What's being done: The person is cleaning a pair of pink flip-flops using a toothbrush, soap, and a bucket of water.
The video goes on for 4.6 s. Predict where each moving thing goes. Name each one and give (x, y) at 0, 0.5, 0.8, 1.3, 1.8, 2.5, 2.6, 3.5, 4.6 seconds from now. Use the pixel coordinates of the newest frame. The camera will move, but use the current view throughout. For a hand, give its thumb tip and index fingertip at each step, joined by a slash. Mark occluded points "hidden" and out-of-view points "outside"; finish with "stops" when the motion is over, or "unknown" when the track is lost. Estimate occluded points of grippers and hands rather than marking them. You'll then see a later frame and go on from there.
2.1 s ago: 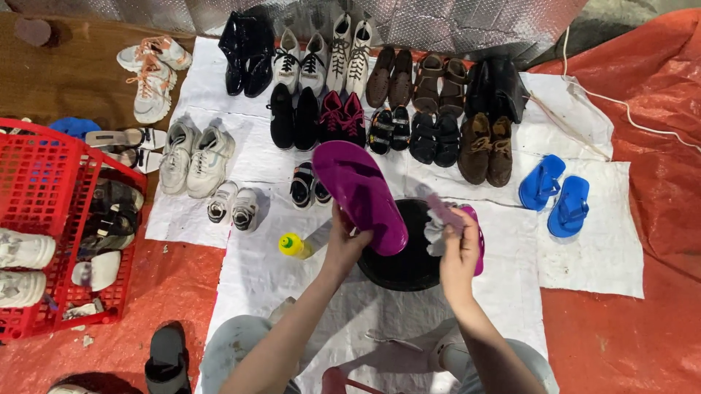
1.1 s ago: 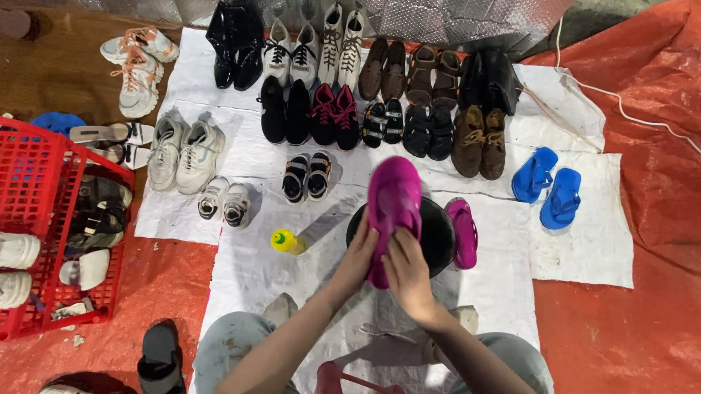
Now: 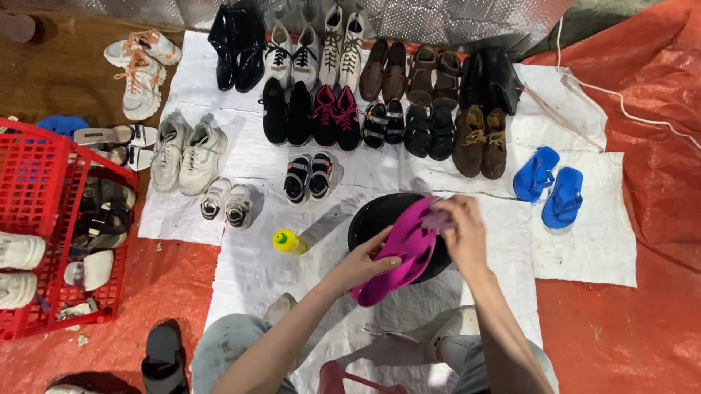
pink flip-flop: (401, 251) (338, 189) (337, 191) (329, 193) (323, 179) (342, 185) (348, 187) (393, 251) (391, 250)
white toothbrush: (391, 334) hidden hidden hidden (394, 231) (430, 241) (426, 273) (432, 219) (444, 205)
grey-purple cleaning cloth: (437, 218) (367, 313) (341, 349) stops
left hand: (401, 264)/(392, 226) (331, 203)/(317, 185) (332, 212)/(314, 184) (327, 200)/(305, 185) (322, 187)/(304, 173) (340, 198)/(321, 180) (333, 192)/(327, 177) (394, 247)/(389, 234) (390, 237)/(386, 233)
right hand: (445, 220)/(436, 205) (368, 300)/(361, 293) (339, 340)/(353, 320) (381, 332)/(383, 324) (406, 245)/(410, 241) (453, 265)/(447, 257) (449, 267)/(446, 260) (446, 224)/(446, 220) (455, 216)/(455, 215)

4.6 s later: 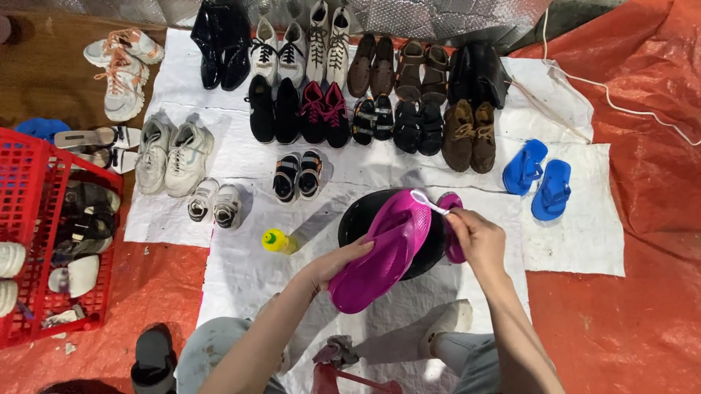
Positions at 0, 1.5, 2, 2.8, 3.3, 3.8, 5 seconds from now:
pink flip-flop: (382, 251) (378, 243) (379, 243) (374, 224) (375, 222) (376, 223) (378, 239)
white toothbrush: (434, 206) (422, 211) (422, 210) (398, 220) (410, 209) (416, 205) (429, 203)
left hand: (381, 239)/(378, 234) (379, 234)/(378, 226) (378, 239)/(380, 224) (383, 245)/(367, 207) (382, 245)/(364, 206) (382, 244)/(363, 205) (380, 227)/(379, 218)
right hand: (446, 216)/(446, 214) (437, 222)/(433, 222) (436, 220)/(435, 220) (414, 228)/(417, 223) (424, 221)/(424, 220) (427, 217)/(427, 216) (443, 213)/(439, 213)

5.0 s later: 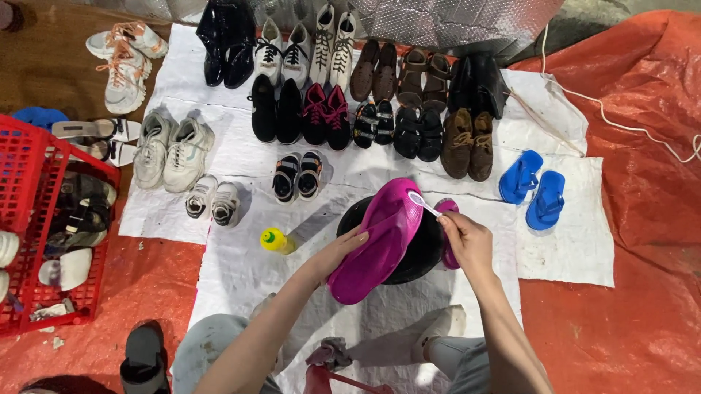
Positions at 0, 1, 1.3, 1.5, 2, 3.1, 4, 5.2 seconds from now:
pink flip-flop: (378, 241) (372, 232) (370, 230) (374, 234) (371, 230) (368, 229) (370, 232) (369, 225)
white toothbrush: (428, 207) (419, 212) (405, 225) (423, 208) (394, 233) (410, 220) (421, 215) (406, 216)
left hand: (382, 228)/(379, 220) (377, 231)/(375, 213) (372, 228)/(370, 211) (376, 231)/(374, 213) (368, 228)/(368, 213) (369, 228)/(370, 210) (373, 229)/(373, 212) (382, 254)/(362, 210)
right hand: (442, 218)/(438, 217) (431, 222)/(429, 223) (420, 234)/(418, 232) (437, 219)/(435, 217) (405, 236)/(406, 236) (427, 230)/(425, 236) (437, 226)/(435, 233) (422, 230)/(417, 239)

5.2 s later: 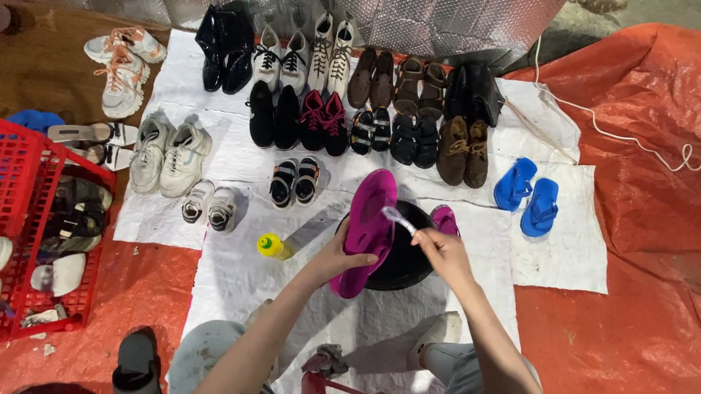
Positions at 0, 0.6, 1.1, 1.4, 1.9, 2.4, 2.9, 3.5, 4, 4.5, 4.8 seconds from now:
pink flip-flop: (367, 231) (372, 233) (366, 237) (371, 246) (357, 228) (369, 240) (371, 244) (355, 216) (342, 208) (336, 216) (350, 224)
white toothbrush: (403, 222) (412, 214) (399, 236) (407, 231) (392, 248) (417, 212) (408, 227) (414, 216) (370, 235) stops
left hand: (380, 260)/(360, 216) (379, 271)/(362, 214) (379, 248)/(366, 209) (377, 250)/(370, 219) (351, 228)/(349, 211) (347, 257)/(373, 215) (385, 251)/(372, 214) (339, 200)/(338, 194) (349, 215)/(332, 190) (359, 234)/(341, 208) (369, 244)/(357, 217)
right hand: (419, 236)/(414, 245) (424, 228)/(420, 238) (414, 243)/(410, 250) (422, 238)/(417, 246) (407, 246)/(403, 257) (430, 227)/(424, 235) (416, 236)/(420, 241) (426, 237)/(429, 231) (387, 252)/(387, 244) (380, 256)/(379, 248) (382, 256)/(379, 249)

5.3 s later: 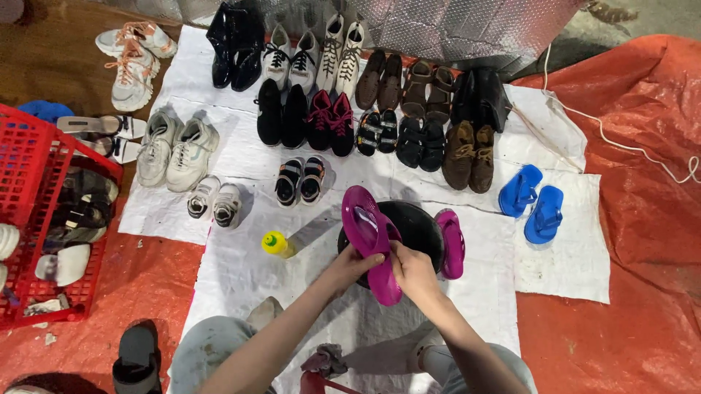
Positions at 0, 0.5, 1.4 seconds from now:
pink flip-flop: (371, 242) (342, 216) (326, 206)
white toothbrush: (370, 222) (372, 247) (356, 267)
left hand: (389, 259)/(382, 235) (347, 221)/(352, 218) (299, 199)/(333, 193)
right hand: (391, 251)/(385, 250) (385, 266)/(384, 259) (379, 277)/(376, 268)

